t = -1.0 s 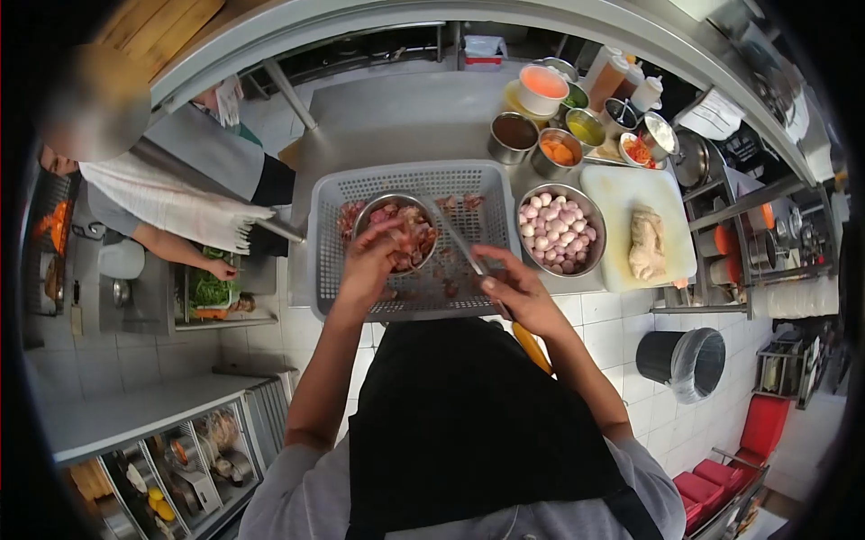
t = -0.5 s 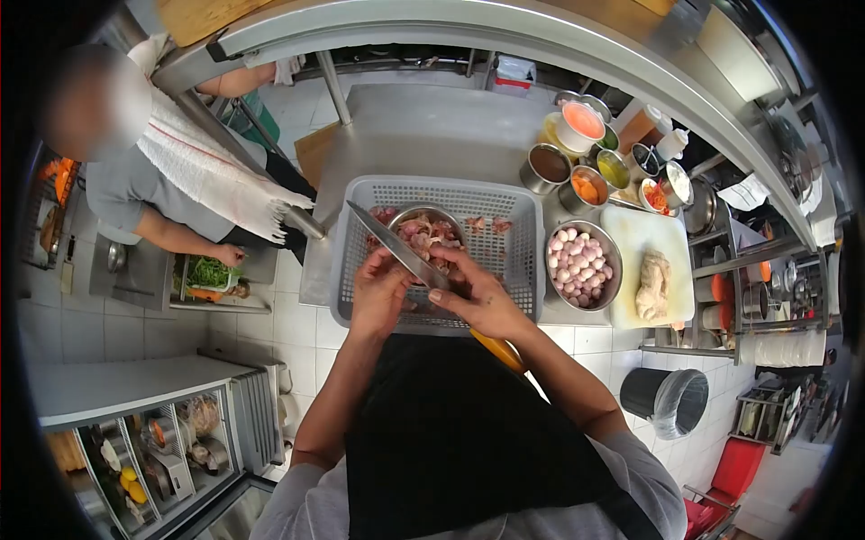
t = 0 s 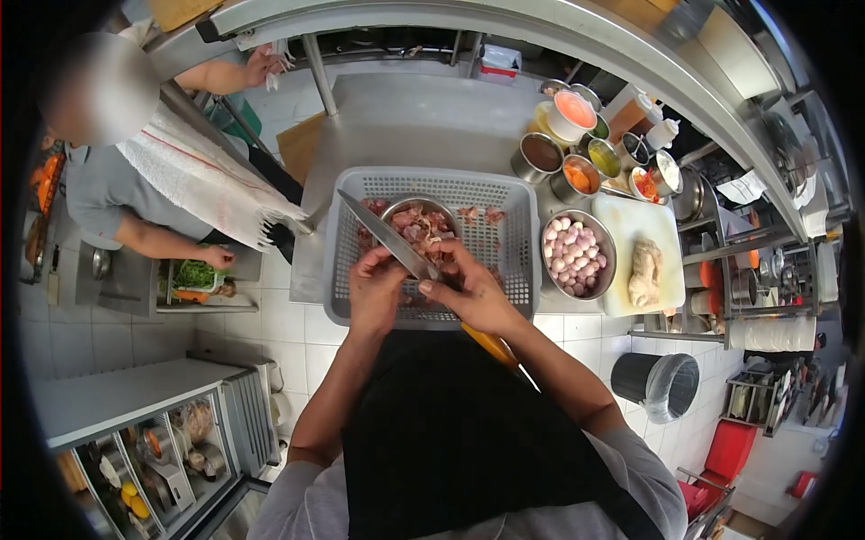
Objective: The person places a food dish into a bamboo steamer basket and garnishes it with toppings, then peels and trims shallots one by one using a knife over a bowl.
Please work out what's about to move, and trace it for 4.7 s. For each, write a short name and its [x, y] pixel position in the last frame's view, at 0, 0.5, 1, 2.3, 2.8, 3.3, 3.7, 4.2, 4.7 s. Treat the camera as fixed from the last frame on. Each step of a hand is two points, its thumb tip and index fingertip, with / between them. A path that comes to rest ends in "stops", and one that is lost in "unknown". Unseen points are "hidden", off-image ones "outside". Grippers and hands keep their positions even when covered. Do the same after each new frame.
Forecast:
knife with yellow handle: [431, 275] [453, 272] [440, 279] [459, 282] [464, 265] [443, 274] [445, 282] [467, 296] [460, 290]
small purple shallot: [403, 265] [404, 252] [402, 255] [427, 254] [416, 253] [411, 251] [411, 264] [426, 260] [425, 260]
left hand: [406, 262]/[405, 246] [395, 260]/[396, 242] [391, 255]/[393, 238] [421, 261]/[421, 244] [408, 255]/[406, 242] [399, 256]/[404, 236] [407, 255]/[416, 232] [417, 263]/[425, 247] [418, 257]/[424, 242]
right hand: [425, 288]/[428, 250] [439, 247]/[433, 247] [435, 276]/[428, 250] [449, 263]/[449, 255] [459, 244]/[452, 247] [438, 275]/[431, 249] [440, 295]/[435, 252] [454, 277]/[445, 256] [459, 286]/[446, 252]

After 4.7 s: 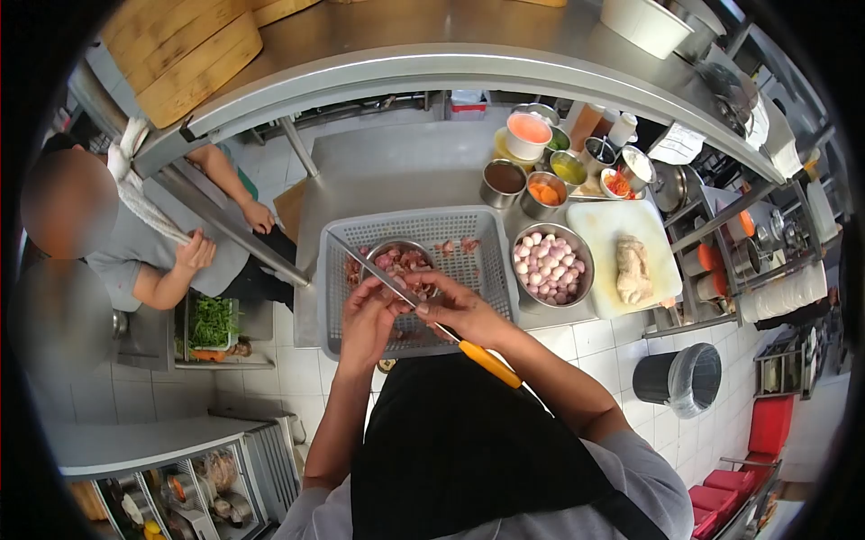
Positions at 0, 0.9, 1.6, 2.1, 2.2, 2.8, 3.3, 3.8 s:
knife with yellow handle: [423, 310] [447, 296] [452, 279] [500, 303] [550, 314] [622, 324] [593, 304] [588, 317]
small purple shallot: [393, 290] [405, 285] [377, 290] [388, 275] [439, 273] hidden hidden hidden
left hand: [386, 289]/[390, 274] [396, 291]/[397, 271] [368, 292]/[371, 276] [388, 278]/[381, 267] [440, 278]/[434, 266] [468, 323]/[466, 319] [437, 328]/[440, 318] [482, 320]/[484, 313]
right hand: [420, 307]/[407, 280] [448, 287]/[427, 275] [448, 267]/[426, 253] [489, 278]/[480, 266] [543, 285]/[537, 268] [631, 309]/[617, 299] [595, 284]/[583, 272] [591, 306]/[581, 293]

